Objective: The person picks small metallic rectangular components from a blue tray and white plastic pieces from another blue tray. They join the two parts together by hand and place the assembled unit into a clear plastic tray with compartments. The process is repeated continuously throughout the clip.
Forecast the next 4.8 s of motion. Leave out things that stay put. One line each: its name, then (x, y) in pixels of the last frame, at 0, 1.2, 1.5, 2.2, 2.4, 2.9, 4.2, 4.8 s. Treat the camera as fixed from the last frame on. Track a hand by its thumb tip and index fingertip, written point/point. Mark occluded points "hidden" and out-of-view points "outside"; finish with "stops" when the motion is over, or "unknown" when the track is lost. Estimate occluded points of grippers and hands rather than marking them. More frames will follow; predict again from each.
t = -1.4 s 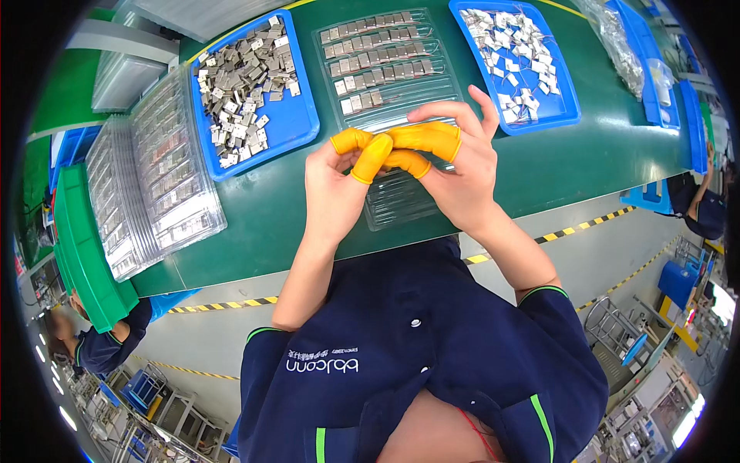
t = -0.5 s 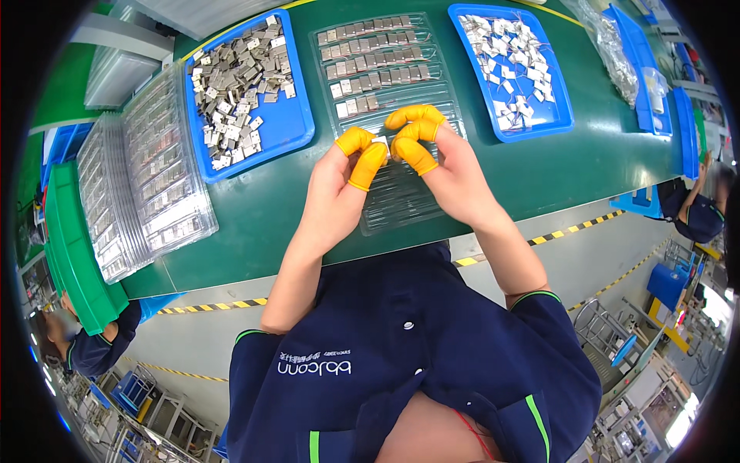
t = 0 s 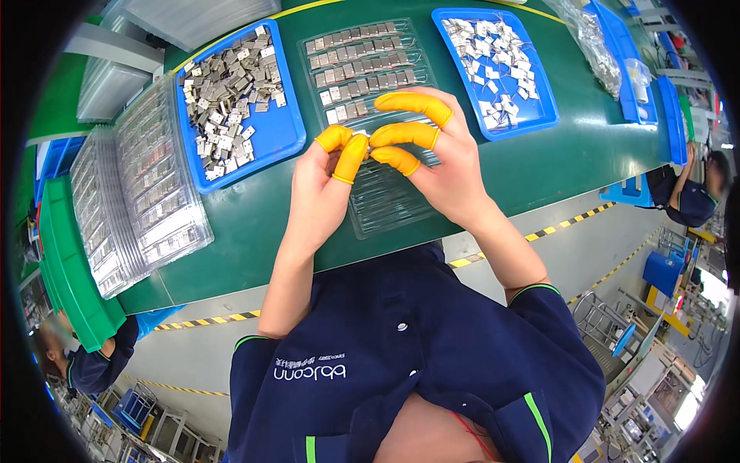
metal shell with white wired insert: (363, 139) (359, 108) stops
rectangular metal shell: hidden hidden hidden (301, 115) (343, 124) (363, 131) (367, 152) (363, 140)
white plastic piece with wires: hidden hidden hidden hidden (425, 75) (378, 122) hidden hidden
left hand: (363, 147)/(365, 144) (277, 107)/(261, 101) (275, 109)/(259, 103) (290, 125)/(285, 108) (331, 135)/(330, 117) (352, 141)/(347, 121) (359, 145)/(366, 150) (355, 142)/(363, 147)
right hand: (385, 154)/(387, 134) (499, 97)/(508, 85) (492, 89)/(506, 86) (496, 74)/(507, 73) (439, 83)/(440, 61) (394, 126)/(388, 108) (383, 152)/(379, 134) (382, 147)/(381, 133)

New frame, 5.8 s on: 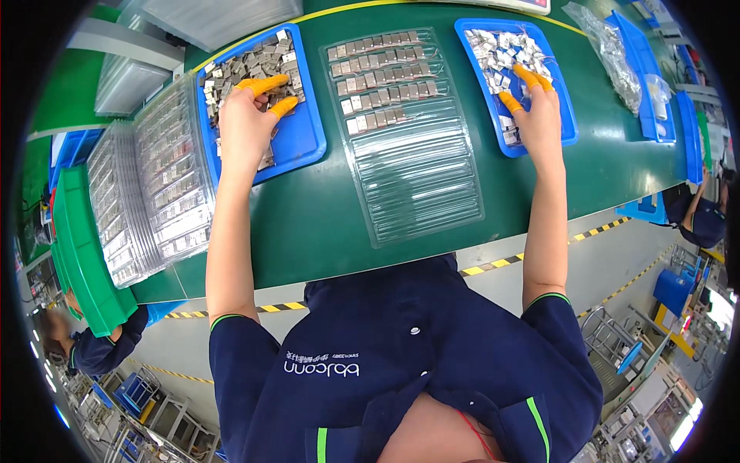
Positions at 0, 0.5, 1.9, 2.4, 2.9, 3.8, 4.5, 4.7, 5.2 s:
rectangular metal shell: hidden hidden (393, 149) (417, 185) (400, 116) stops
white plastic piece with wires: hidden hidden (411, 147) (427, 188) hidden hidden hidden hidden hidden
rectangular metal shell: hidden hidden hidden hidden hidden hidden (286, 116) (290, 120) (304, 121)
left hand: (283, 104)/(269, 86) (279, 90)/(270, 79) (384, 159)/(377, 136) (404, 189)/(406, 169) (366, 148)/(365, 127) (292, 119)/(280, 99) (279, 123)/(276, 114) (285, 130)/(280, 118) (300, 139)/(290, 123)
right hand: (513, 94)/(523, 77) (499, 98)/(513, 72) (425, 153)/(426, 132) (424, 190)/(412, 163) (428, 123)/(433, 113) (519, 119)/(528, 108) (543, 96)/(546, 89) (539, 101)/(545, 95) (531, 101)/(541, 97)

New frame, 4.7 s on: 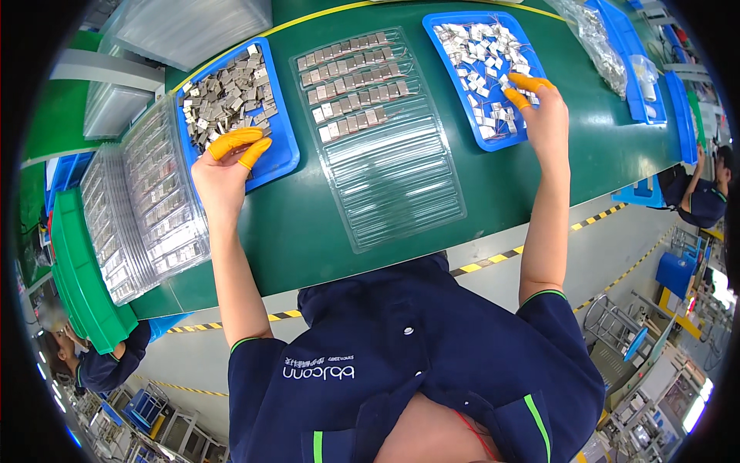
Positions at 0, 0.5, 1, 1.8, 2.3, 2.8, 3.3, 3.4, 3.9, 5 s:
rectangular metal shell: (266, 133) (278, 134) (372, 154) (397, 184) (402, 196) (366, 157) (380, 114) stops
white plastic piece with wires: hidden hidden (386, 149) (410, 186) (409, 195) hidden hidden hidden hidden hidden
left hand: (260, 144)/(255, 133) (274, 152)/(263, 137) (364, 175)/(355, 150) (388, 196)/(387, 176) (388, 201)/(390, 182) (364, 173)/(359, 150) (279, 174)/(271, 157) (264, 164)/(255, 148) (262, 130)/(246, 119) (379, 156)/(368, 131)
right hand: (516, 91)/(523, 83) (509, 91)/(519, 86) (405, 157)/(407, 138) (415, 198)/(406, 170) (412, 198)/(395, 180) (390, 158)/(387, 143) (427, 103)/(423, 90) (465, 91)/(467, 77) (502, 103)/(510, 93) (450, 127)/(448, 107)

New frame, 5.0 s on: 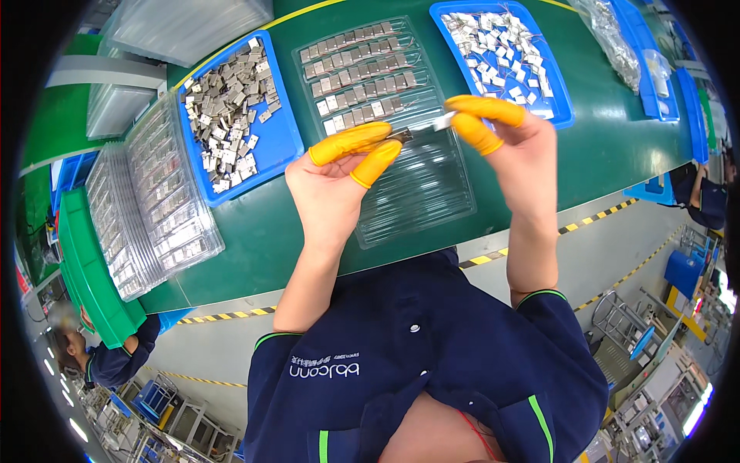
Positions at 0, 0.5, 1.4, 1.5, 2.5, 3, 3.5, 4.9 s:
rectangular metal shell: (400, 137) (408, 149) (393, 150) (396, 131) (400, 98) stops
white plastic piece with wires: (443, 120) (425, 139) hidden hidden hidden hidden hidden hidden
rectangular metal shell: hidden hidden hidden hidden hidden (283, 132) (360, 143) (391, 182)
white plastic piece with wires: hidden hidden hidden hidden hidden (523, 79) (425, 120) (398, 183)
left hand: (386, 150)/(375, 123) (395, 168)/(384, 141) (375, 159)/(375, 138) (353, 146)/(355, 128) (263, 122)/(251, 110) (271, 133)/(273, 118) (350, 157)/(344, 134) (378, 189)/(379, 170)
right hand: (461, 120)/(459, 99) (444, 139)/(443, 115) (416, 159)/(415, 143) (422, 139)/(421, 126) (509, 102)/(517, 92) (526, 87)/(532, 75) (432, 142)/(429, 105) (402, 185)/(384, 165)

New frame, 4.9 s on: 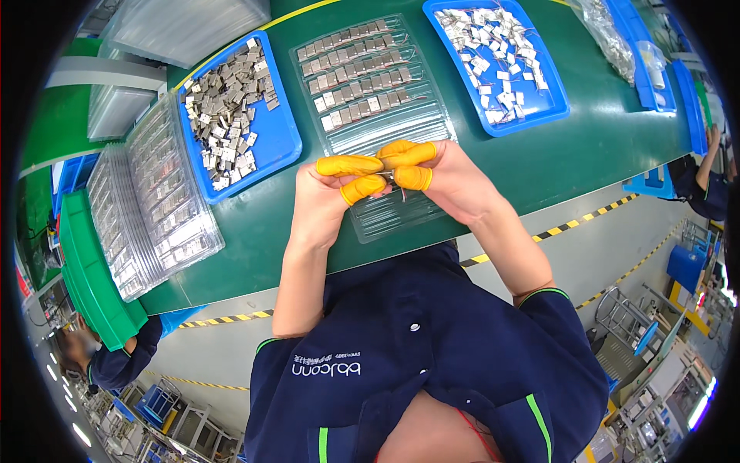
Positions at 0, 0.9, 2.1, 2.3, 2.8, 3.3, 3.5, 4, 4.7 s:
rectangular metal shell: (387, 176) (377, 139) (391, 119) (407, 103) (405, 100) stops
left hand: (374, 183)/(375, 164) (366, 150)/(360, 125) (387, 126)/(378, 105) (393, 108)/(383, 85) (429, 151)/(410, 102) (447, 172)/(436, 115) (458, 227)/(459, 168) (256, 148)/(236, 142) (262, 136)/(256, 122)
right hand: (398, 177)/(380, 159) (398, 146)/(394, 127) (425, 132)/(420, 119) (437, 110)/(437, 94) (435, 95)/(431, 87) (517, 79)/(529, 64) (499, 102)/(517, 76) (499, 70)/(510, 61) (487, 79)/(500, 72)

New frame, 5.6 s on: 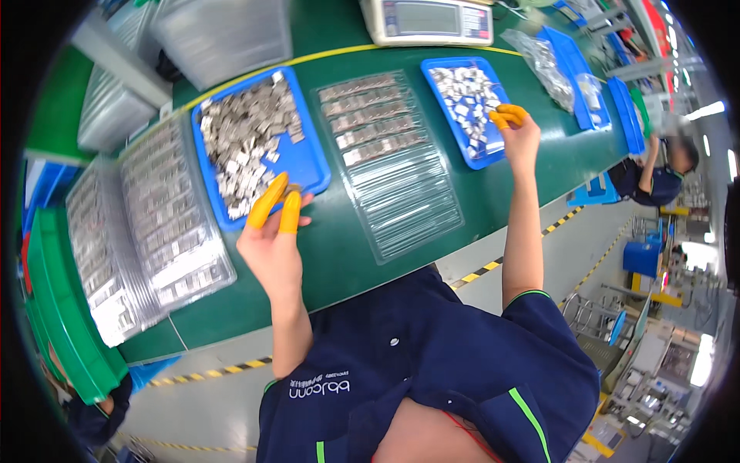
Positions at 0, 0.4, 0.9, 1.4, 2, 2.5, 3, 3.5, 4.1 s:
rectangular metal shell: (294, 190) (319, 193) (367, 199) (361, 204) (373, 226) (374, 225) (344, 192) (357, 195) hidden
white plastic piece with wires: hidden hidden (387, 190) (371, 200) (382, 226) (379, 224) (348, 189) hidden hidden
left hand: (295, 202)/(283, 180) (311, 206)/(306, 190) (360, 209)/(355, 193) (355, 215)/(348, 200) (363, 234)/(360, 219) (363, 230)/(360, 216) (341, 205)/(326, 191) (348, 205)/(322, 184) (384, 262)/(390, 241)
right hand: (493, 115)/(500, 104) (481, 127)/(484, 120) (393, 191)/(390, 170) (380, 202)/(378, 185) (386, 231)/(371, 215) (378, 228)/(368, 217) (364, 210)/(365, 195) (374, 208)/(373, 188) (377, 181)/(368, 173)

